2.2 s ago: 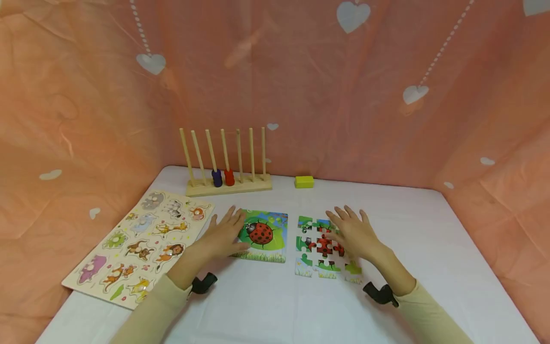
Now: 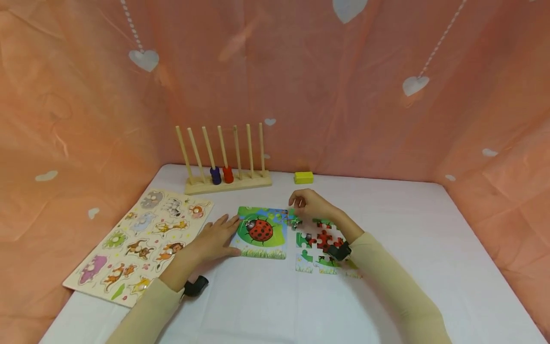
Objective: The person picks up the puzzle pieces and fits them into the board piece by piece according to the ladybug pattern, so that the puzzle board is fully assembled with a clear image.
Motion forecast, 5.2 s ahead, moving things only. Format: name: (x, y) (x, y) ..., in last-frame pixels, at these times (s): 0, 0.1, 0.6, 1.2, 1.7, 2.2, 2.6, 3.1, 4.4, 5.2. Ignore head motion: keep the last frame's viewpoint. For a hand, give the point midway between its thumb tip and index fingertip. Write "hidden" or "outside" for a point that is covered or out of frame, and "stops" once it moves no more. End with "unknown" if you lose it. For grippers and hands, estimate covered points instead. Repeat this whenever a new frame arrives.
green and blue corner jigsaw piece: (292, 219) (285, 218) (253, 217) (247, 213) stops
right hand: (288, 209) (280, 208) (249, 208) (246, 214) (244, 217) (249, 230) (245, 233) (242, 233) (318, 218) (317, 217)

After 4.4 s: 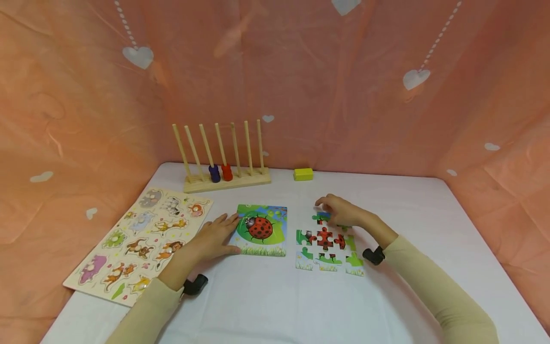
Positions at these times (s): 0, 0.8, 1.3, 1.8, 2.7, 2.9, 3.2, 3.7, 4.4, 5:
blue and green edge jigsaw piece with red tab: (322, 216) (323, 214) (293, 209) (265, 210) stops
right hand: (318, 216) (317, 215) (290, 207) (260, 210) (255, 213) (254, 213) (255, 214) (254, 214) (254, 219) (250, 235)

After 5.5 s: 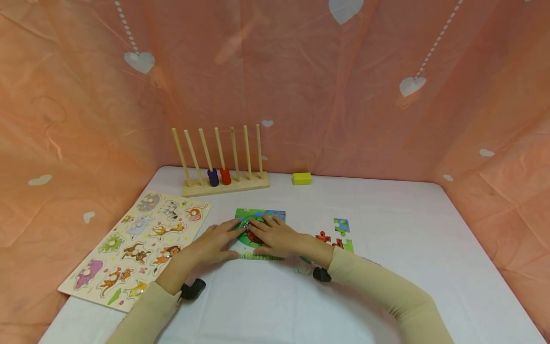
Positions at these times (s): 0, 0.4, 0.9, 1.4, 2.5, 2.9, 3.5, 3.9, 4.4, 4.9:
blue corner jigsaw piece with green tab: (342, 226) (342, 226) (342, 226) hidden (342, 223) (342, 223) (341, 221) (311, 216) (278, 214) (273, 215)
right hand: (247, 239) (246, 238) (265, 222) (316, 220) (336, 225) (336, 225) (335, 223) (306, 216) (274, 213) (268, 215)

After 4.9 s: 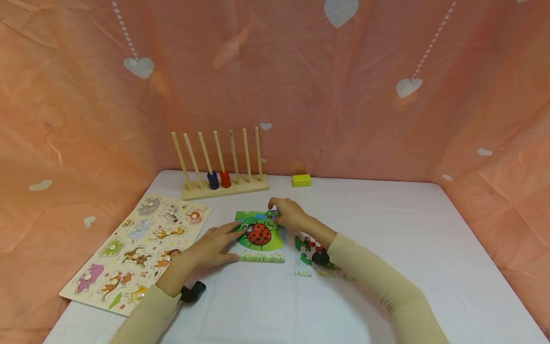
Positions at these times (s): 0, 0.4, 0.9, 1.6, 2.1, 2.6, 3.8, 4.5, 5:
green jigsaw piece with ladybug head: (302, 243) (302, 243) (302, 243) (302, 243) (302, 243) (302, 243) (302, 243) (301, 241) (282, 232)

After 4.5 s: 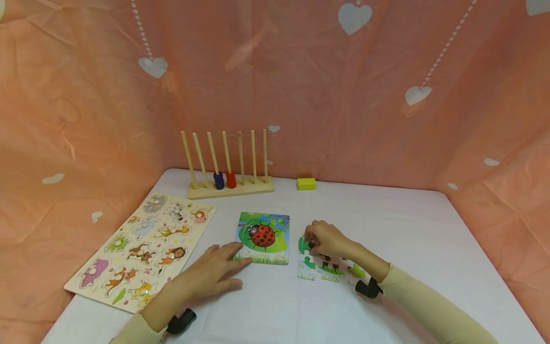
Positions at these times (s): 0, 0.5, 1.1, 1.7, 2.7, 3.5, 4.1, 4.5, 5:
green jigsaw piece with ladybug head: (305, 244) (287, 234) (248, 231) stops
right hand: (305, 248) (282, 235) (243, 230) (244, 236) (244, 236) (241, 252) (241, 255) stops

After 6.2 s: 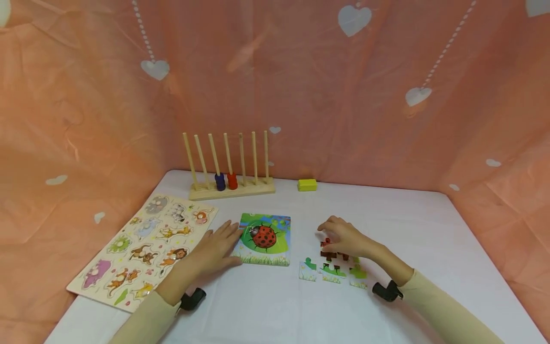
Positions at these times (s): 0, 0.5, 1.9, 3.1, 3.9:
red black-spotted jigsaw piece: (327, 247) (328, 247) (329, 245) (271, 232) (264, 236)
right hand: (315, 241) (324, 249) (323, 247) (268, 230) (258, 240)

